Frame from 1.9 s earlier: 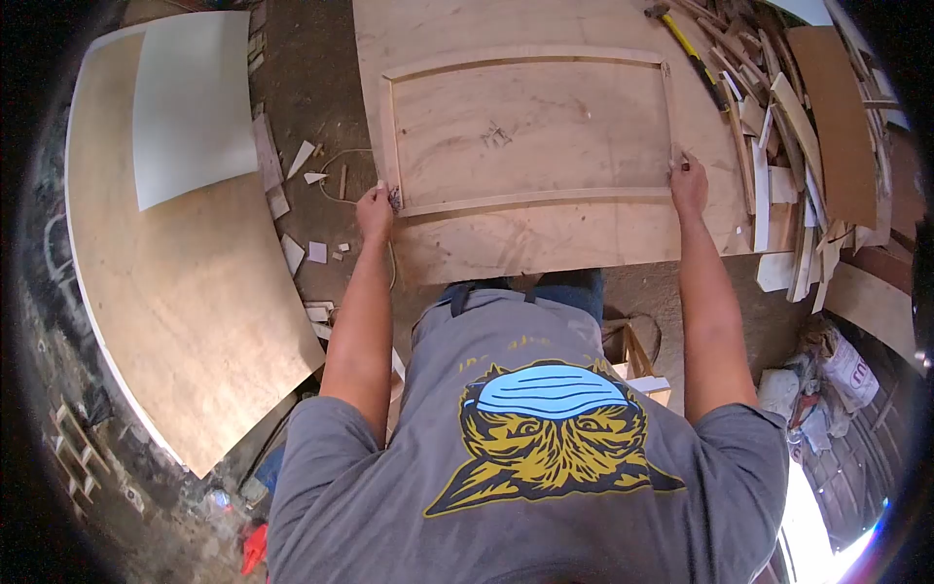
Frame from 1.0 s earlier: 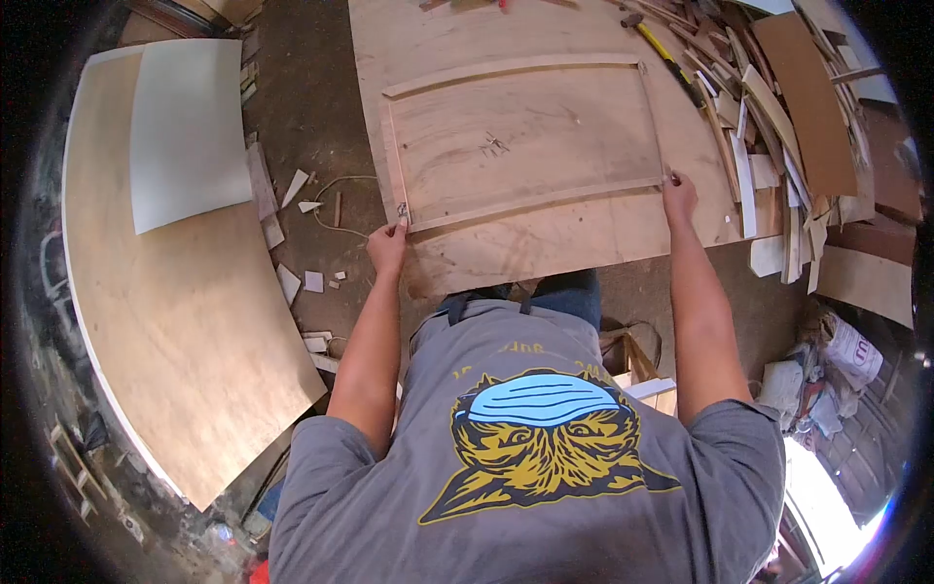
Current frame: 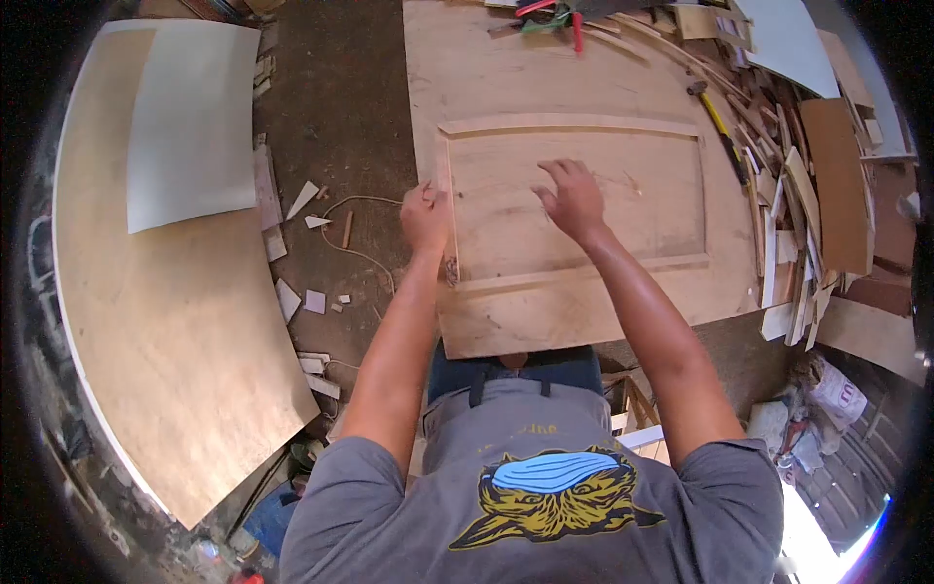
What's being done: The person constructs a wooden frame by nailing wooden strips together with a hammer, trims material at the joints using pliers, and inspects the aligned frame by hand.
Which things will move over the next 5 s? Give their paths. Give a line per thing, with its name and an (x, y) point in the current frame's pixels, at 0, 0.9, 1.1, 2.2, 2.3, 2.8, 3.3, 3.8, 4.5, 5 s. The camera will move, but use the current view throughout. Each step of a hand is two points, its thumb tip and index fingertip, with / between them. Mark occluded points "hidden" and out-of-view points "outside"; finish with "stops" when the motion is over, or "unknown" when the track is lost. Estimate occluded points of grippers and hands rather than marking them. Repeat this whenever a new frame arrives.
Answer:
left hand: (443, 192)/(429, 184) (436, 150)/(428, 147) (441, 144)/(433, 138) (453, 97)/(450, 97) (455, 96)/(452, 96) (452, 112)/(454, 106) (462, 74)/(462, 72) (482, 65)/(482, 64) outside (604, 19)/(603, 26)
right hand: (538, 188)/(542, 163) (467, 123)/(465, 114) (464, 127)/(464, 116) (488, 93)/(501, 80) (492, 89)/(507, 79) (482, 92)/(501, 86) (483, 91)/(506, 83) (493, 83)/(505, 82) outside (607, 37)/(620, 50)

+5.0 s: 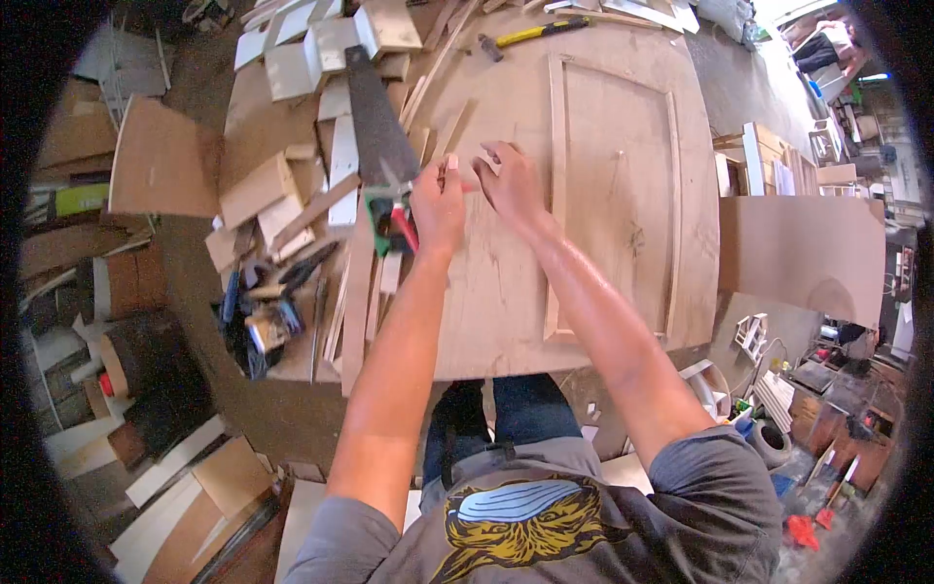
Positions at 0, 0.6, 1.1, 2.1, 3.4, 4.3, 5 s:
rectangular wooden frame: (616, 197) (616, 197) (616, 197) (616, 197) (601, 210) stops
yellow and black hammer: (531, 34) (530, 33) (502, 114) (565, 406) (527, 398) (544, 395) (564, 394)
left hand: (453, 162)/(451, 160) (467, 86)/(467, 95) (434, 137)/(452, 142) (550, 337)/(568, 325) (548, 328)/(562, 327) (547, 334)/(565, 328) (550, 334)/(571, 324)
right hand: (473, 160)/(485, 146) (488, 61)/(498, 60) (474, 184)/(490, 148) (551, 404)/(555, 396) (511, 391)/(525, 385) (529, 388)/(542, 381) (549, 388)/(565, 380)

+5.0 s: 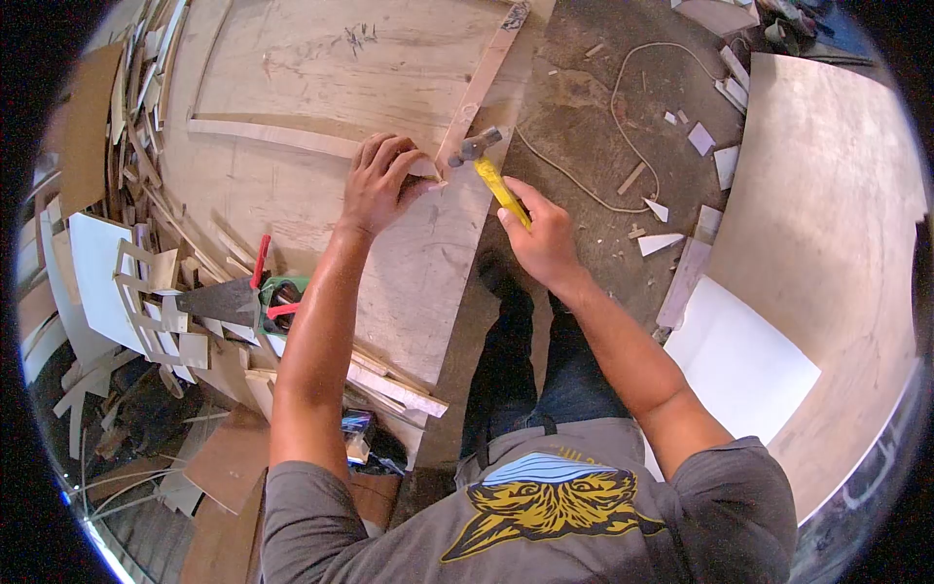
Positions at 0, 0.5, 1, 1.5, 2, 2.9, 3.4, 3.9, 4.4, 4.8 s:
yellow and black hammer: (509, 200) (513, 194) (510, 178) (504, 183) (501, 184) (499, 179) (499, 183) (501, 180) stops
left hand: (430, 183)/(422, 153) (431, 181)/(417, 151) (432, 183)/(417, 151) (431, 184)/(417, 152) (430, 184)/(414, 151) (428, 179)/(412, 147) (418, 173)/(412, 150) stops
right hand: (505, 211)/(510, 180) (502, 201)/(504, 175) (511, 180)/(500, 155) (507, 183)/(495, 155) stops

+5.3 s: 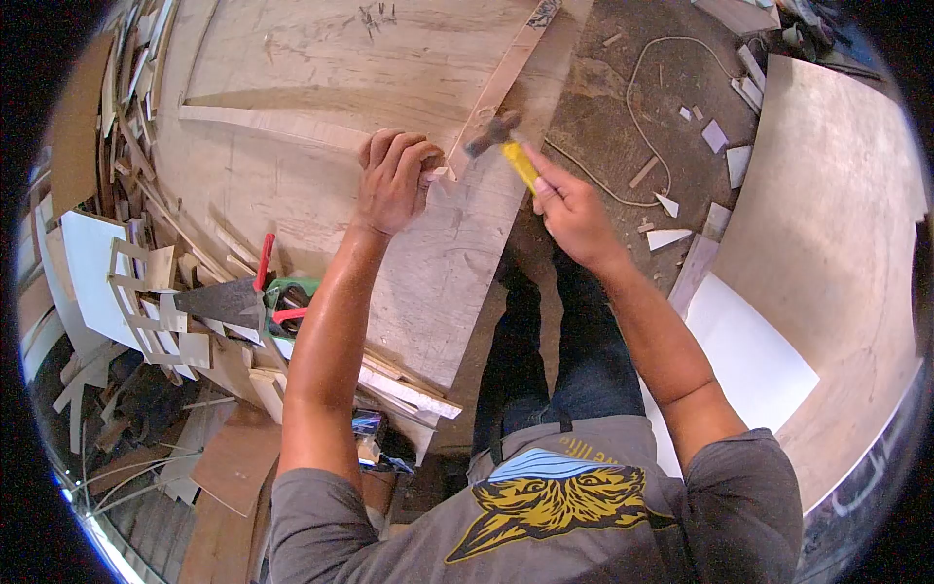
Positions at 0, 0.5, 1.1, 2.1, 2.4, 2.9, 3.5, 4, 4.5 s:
yellow and black hammer: (533, 178) (521, 188) (533, 176) (520, 184) (548, 175) (545, 214) (534, 186) (530, 179) (528, 176)
right hand: (533, 188)/(518, 155) (533, 184)/(520, 150) (532, 186)/(518, 156) (526, 190)/(515, 156) (538, 181)/(543, 136) (528, 221)/(540, 192) (525, 193)/(525, 158) (522, 190)/(519, 158) (520, 188)/(515, 155)

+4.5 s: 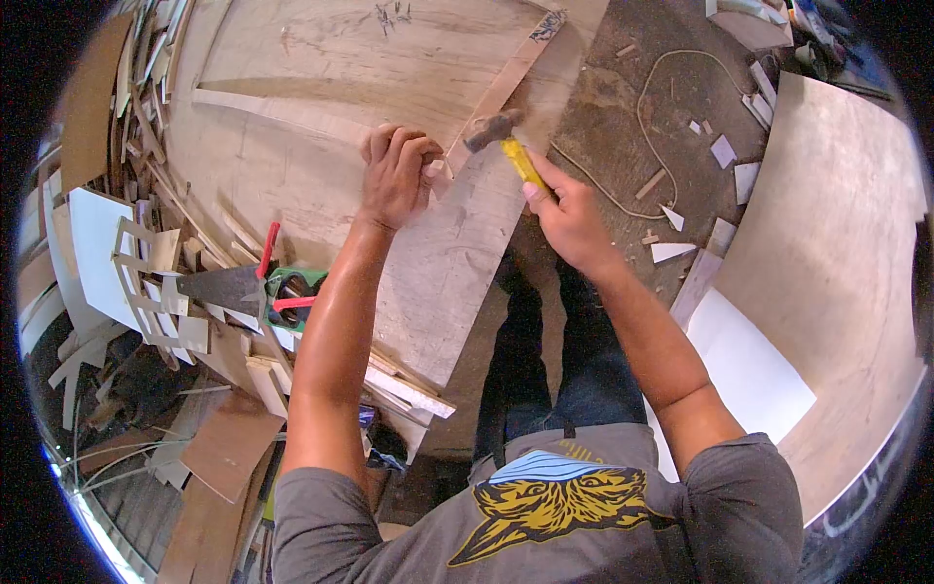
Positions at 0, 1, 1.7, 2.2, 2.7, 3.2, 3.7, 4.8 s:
rectangular wooden frame: (369, 44) (370, 43) (368, 45) (367, 46) (367, 46) (366, 46) (364, 47) (349, 58)
yellow and black hammer: (533, 178) (522, 187) (526, 183) (530, 179) (519, 187) (524, 185) (534, 171) (455, 66)
left hand: (436, 164)/(434, 148) (434, 165)/(434, 147) (436, 162)/(434, 146) (437, 164)/(433, 148) (441, 167)/(434, 149) (442, 168)/(434, 148) (443, 165)/(433, 148) (393, 234)/(375, 225)
right hand: (525, 189)/(521, 157) (520, 195)/(517, 164) (522, 196)/(519, 165) (523, 189)/(521, 156) (519, 197)/(516, 164) (519, 197)/(516, 165) (523, 179)/(524, 146) (414, 92)/(399, 62)

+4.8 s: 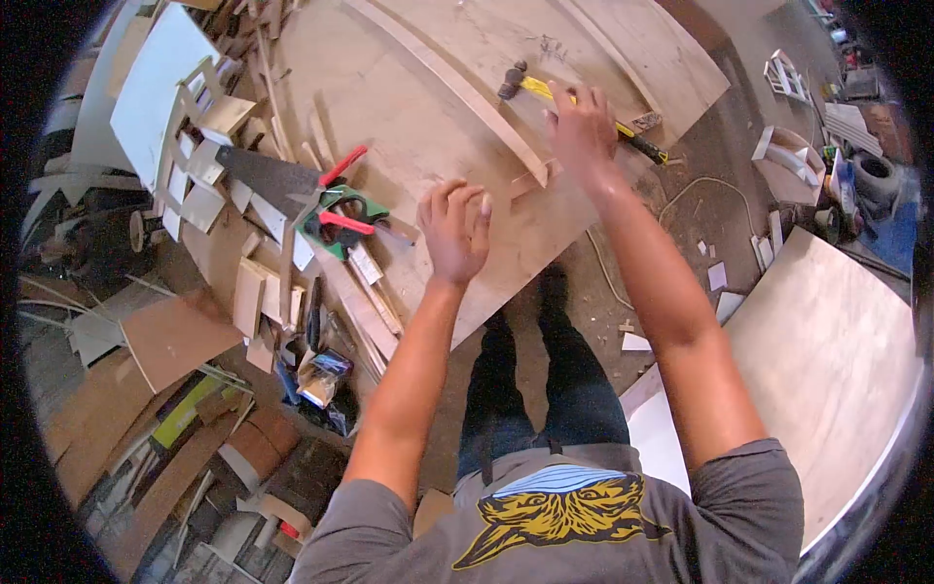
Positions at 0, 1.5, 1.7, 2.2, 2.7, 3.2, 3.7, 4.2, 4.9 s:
rectangular wooden frame: (504, 51) (504, 51) (504, 51) (504, 51) (504, 51) (504, 51) (523, 70) stops
red-handled cutting pliers: (330, 199) (506, 255) (556, 256) (571, 237) (569, 247) (575, 241) (579, 238) (577, 234) (576, 231)
left hand: (485, 205)/(476, 190) (407, 275)/(398, 263) (473, 202)/(465, 190) (562, 208)/(564, 230) (564, 215)/(563, 245) (523, 144)/(518, 138) (547, 147)/(534, 144) (550, 141)/(531, 141) (549, 140)/(532, 139)
right hand: (549, 114)/(552, 87) (481, 251)/(490, 235) (549, 247)/(542, 240) (579, 228)/(555, 229) (563, 272)/(554, 247) (574, 257)/(568, 254) (577, 256)/(570, 251) (576, 250)/(571, 250) (573, 248)/(569, 249)

